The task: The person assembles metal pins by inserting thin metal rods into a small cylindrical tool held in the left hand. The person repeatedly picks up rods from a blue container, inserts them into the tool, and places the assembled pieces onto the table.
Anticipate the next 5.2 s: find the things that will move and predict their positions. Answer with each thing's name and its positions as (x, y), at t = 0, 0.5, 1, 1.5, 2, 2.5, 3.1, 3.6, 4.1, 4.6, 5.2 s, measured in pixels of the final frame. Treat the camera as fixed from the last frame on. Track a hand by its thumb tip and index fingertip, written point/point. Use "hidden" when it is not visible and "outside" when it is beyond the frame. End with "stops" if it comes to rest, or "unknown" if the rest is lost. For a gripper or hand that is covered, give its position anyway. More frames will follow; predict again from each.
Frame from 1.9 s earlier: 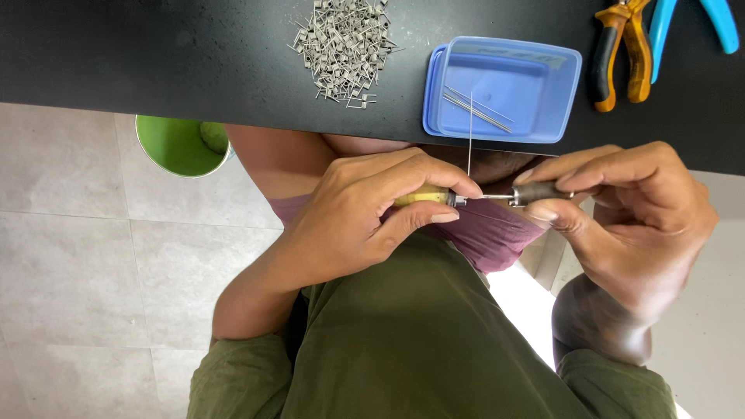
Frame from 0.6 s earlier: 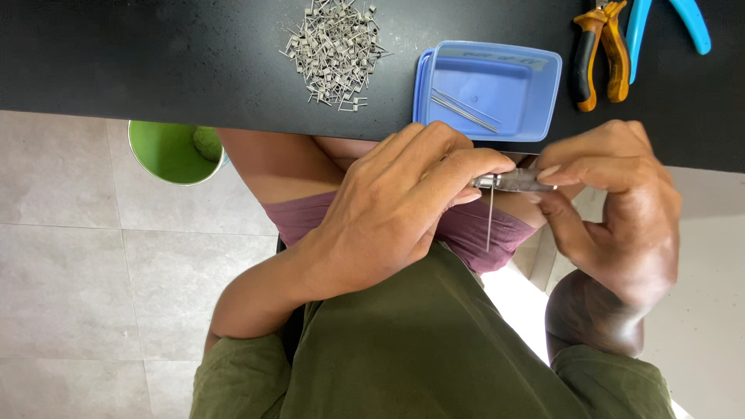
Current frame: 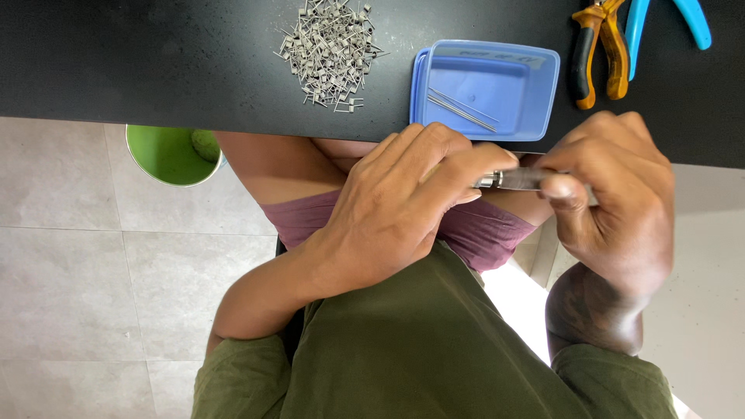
yellow-handled coiling tool: (477, 180) (448, 174) (454, 176) (281, 108) (363, 183) (425, 207) (430, 239) (411, 200) (423, 196) (462, 187) (429, 169)
dark metal winding cylinder: (526, 179) (530, 181) (527, 178) (586, 112) hidden hidden hidden (568, 162) (510, 195) (515, 181) (514, 172)
thin metal rod: (498, 179) (499, 185) (500, 176) (338, 101) hidden hidden hidden hidden hidden hidden hidden
thin metal rod: hidden hidden hidden hidden (452, 110) (492, 166) (483, 240) (449, 150) (458, 155) (486, 193) (479, 208)
left hand: (470, 170)/(502, 158) (469, 168)/(504, 165) (481, 185)/(463, 172) (322, 63)/(282, 85) (392, 175)/(365, 165) (441, 228)/(456, 208) (456, 254)/(465, 244) (436, 208)/(453, 197) (446, 208)/(462, 180) (465, 191)/(481, 166) (447, 167)/(486, 156)
right hand: (551, 188)/(538, 180) (564, 185)/(546, 202) (535, 189)/(534, 195) (545, 97)/(518, 91) (479, 119)/(496, 108) (529, 185)/(512, 181) (504, 232)/(483, 227) (557, 175)/(587, 141) (495, 229)/(542, 190) (540, 186)/(543, 196) (514, 195)/(519, 159)

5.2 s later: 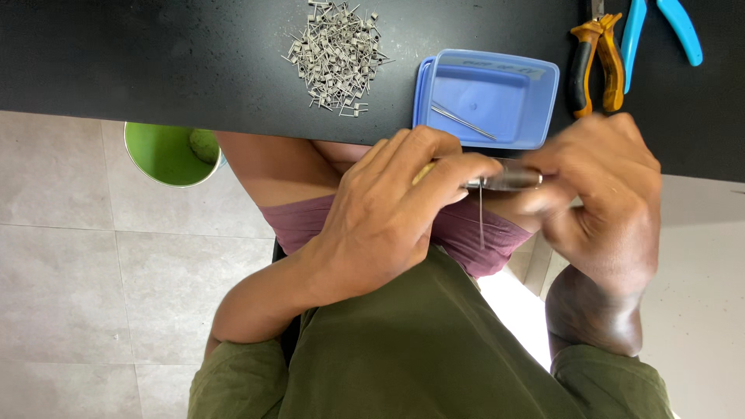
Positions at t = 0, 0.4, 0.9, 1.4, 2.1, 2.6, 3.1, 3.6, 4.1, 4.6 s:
yellow-handled coiling tool: (433, 175) (435, 173) (435, 171) (434, 171) (383, 148) (320, 154) (413, 204) (424, 225) (425, 236) (466, 255)
thin metal rod: (481, 213) (485, 205) (488, 191) (484, 189) (430, 159) outside outside hidden hidden hidden
thin metal rod: hidden hidden hidden hidden hidden hidden (479, 118) (492, 223) (481, 227) (495, 221)
left hand: (451, 173)/(489, 163) (453, 172)/(494, 164) (447, 169)/(490, 159) (455, 172)/(491, 160) (415, 128)/(375, 131) (340, 120)/(317, 127) (429, 207)/(438, 203) (456, 232)/(463, 230) (456, 244)/(456, 239) (460, 261)/(479, 254)
right hand: (515, 201)/(520, 166) (533, 193)/(521, 175) (499, 209)/(522, 135) (494, 217)/(526, 133) (523, 197)/(551, 173) (477, 130)/(496, 115) (518, 128)/(521, 122) (508, 221)/(505, 218) (484, 225)/(499, 233) (486, 229)/(504, 237)

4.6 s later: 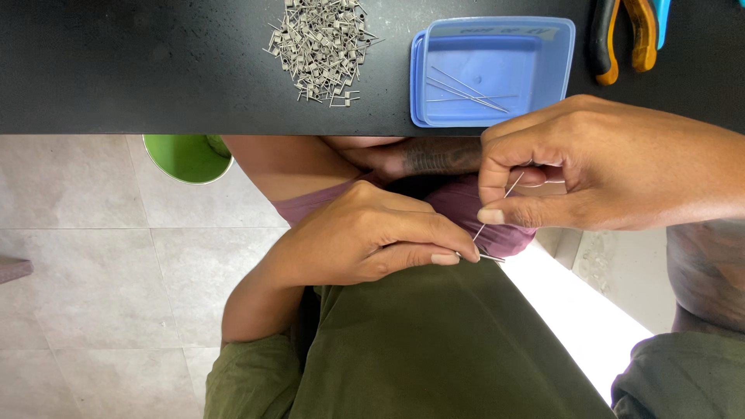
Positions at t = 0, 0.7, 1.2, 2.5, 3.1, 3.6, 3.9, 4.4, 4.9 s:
yellow-handled coiling tool: (460, 253) (403, 200) (429, 196) (427, 175) (425, 167) (410, 164) (315, 134) (330, 172) (407, 200)
dark metal winding cylinder: hidden (521, 187) (513, 186) (521, 173) (519, 169) (515, 168) (575, 101) (572, 80) (569, 59)
thin metal rod: (494, 212) (440, 139) (479, 228) (479, 186) (482, 184) (482, 171) (386, 137) hidden hidden
thin metal rod: hidden hidden hidden hidden hidden hidden hidden (448, 96) (475, 91)
left hand: (452, 260)/(474, 250) (431, 209)/(449, 190) (455, 209)/(463, 177) (439, 165)/(492, 162) (452, 166)/(481, 152) (455, 176)/(407, 141) (342, 102)/(310, 114) (356, 156)/(332, 143) (427, 220)/(439, 195)
right hand: (485, 220)/(507, 227) (507, 212)/(562, 177) (523, 201)/(538, 179) (551, 179)/(541, 177) (500, 207)/(527, 120) (503, 186)/(509, 154) (548, 125)/(551, 70) (473, 88)/(507, 84) (506, 108)/(493, 88)

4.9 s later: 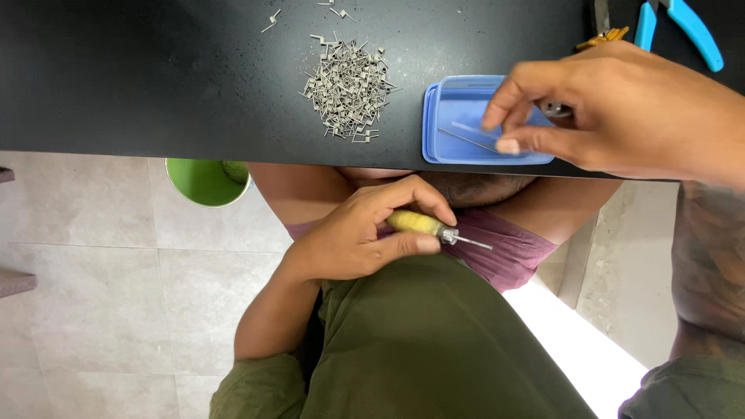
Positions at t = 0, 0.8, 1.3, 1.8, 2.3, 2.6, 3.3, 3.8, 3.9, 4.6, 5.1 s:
yellow-handled coiling tool: (419, 223) (425, 252) (470, 278) (409, 222) (413, 226) (420, 226) (450, 207) (458, 206) (459, 206) (435, 191) (432, 191)
dark metal winding cylinder: (559, 111) hidden hidden (531, 219) (522, 220) (489, 222) (504, 200) (512, 200) (514, 200) (516, 192) (515, 194)
thin metal rod: (480, 133) (490, 237) (499, 235) (443, 168) (444, 179) (451, 182) (489, 220) (482, 234) (481, 204) (482, 212) (480, 203)
left hand: (437, 241)/(447, 220) (455, 264)/(460, 255) (461, 284)/(483, 275) (435, 225)/(452, 214) (435, 238)/(453, 212) (444, 236)/(458, 208) (438, 201)/(461, 194) (451, 197)/(469, 194) (456, 200)/(469, 189) (456, 186)/(482, 177) (452, 189)/(482, 178)
right hand: (506, 148)/(495, 131) (486, 250)/(483, 254) (488, 264)/(489, 271) (510, 232)/(515, 190) (494, 245)/(543, 227) (490, 231)/(513, 226) (506, 205)/(533, 197) (514, 198)/(536, 193) (524, 218)/(528, 191) (511, 204)/(540, 180) (490, 211)/(518, 175)

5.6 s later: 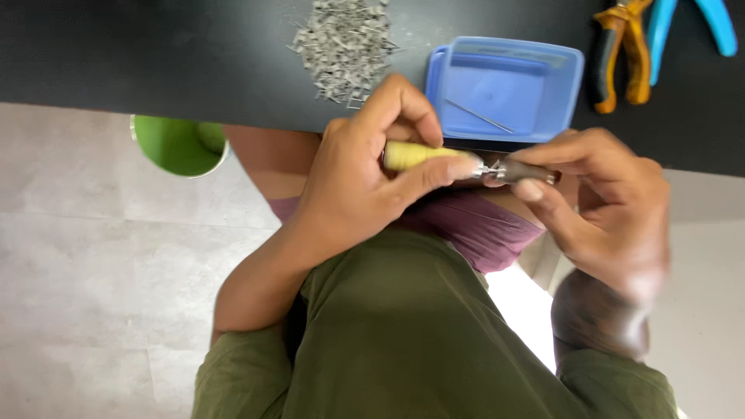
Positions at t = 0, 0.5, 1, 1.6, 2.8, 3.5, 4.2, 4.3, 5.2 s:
yellow-handled coiling tool: (431, 159) (284, 112) (352, 164) (413, 196) (435, 243) (423, 214) (432, 203) (436, 207) (449, 177)
dark metal winding cylinder: (529, 173) hidden hidden hidden (539, 177) (581, 144) (508, 203) (513, 206) (529, 184)
thin metal rod: hidden hidden (476, 89) (510, 95) (486, 250) (479, 160) (468, 156) (474, 156) (502, 205)
left hand: (470, 167)/(426, 145) (308, 68)/(274, 90) (381, 147)/(352, 146) (438, 202)/(433, 188) (465, 257)/(472, 249) (455, 222)/(476, 215) (456, 216)/(472, 183) (462, 221)/(478, 186) (471, 176)/(503, 164)
right hand: (519, 188)/(524, 156) (519, 128)/(517, 107) (498, 100)/(550, 91) (535, 103)/(545, 89) (512, 235)/(485, 235) (542, 187)/(566, 128) (509, 213)/(539, 199) (525, 208)/(553, 196) (532, 191)/(562, 182)

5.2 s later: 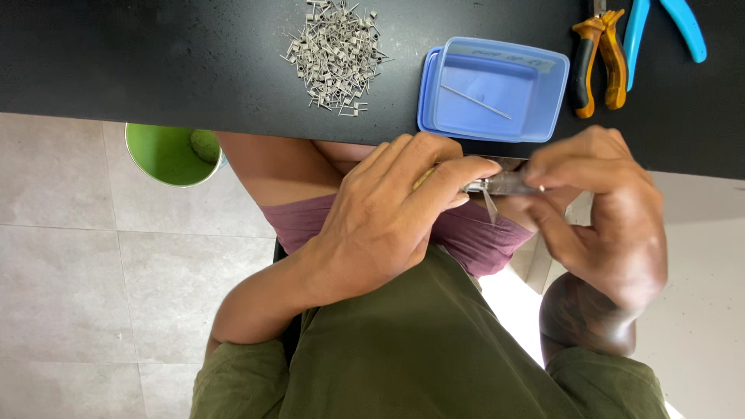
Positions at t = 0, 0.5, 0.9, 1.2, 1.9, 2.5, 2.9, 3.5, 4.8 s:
yellow-handled coiling tool: (438, 178) (465, 187) (466, 187) (440, 180) (413, 163) (316, 161) (380, 193) (394, 196) (434, 219)
thin metal rod: (489, 204) (493, 169) (488, 202) (485, 192) (470, 172) hidden hidden hidden hidden
thin metal rod: (476, 102) (476, 102) (476, 102) (476, 102) (476, 102) (466, 102) (467, 106) hidden (504, 106)
left hand: (458, 177)/(488, 164) (462, 183)/(479, 171) (464, 183)/(486, 171) (448, 175)/(493, 174) (450, 155)/(409, 147) (339, 130)/(310, 141) (410, 185)/(385, 179) (422, 191)/(397, 181) (454, 243)/(459, 216)
right hand: (518, 191)/(544, 181) (513, 194)/(542, 174) (521, 194)/(548, 180) (551, 197)/(513, 176) (504, 212)/(530, 177) (490, 109)/(510, 99) (493, 111)/(504, 89) (492, 147)/(510, 149) (517, 122)/(518, 110)

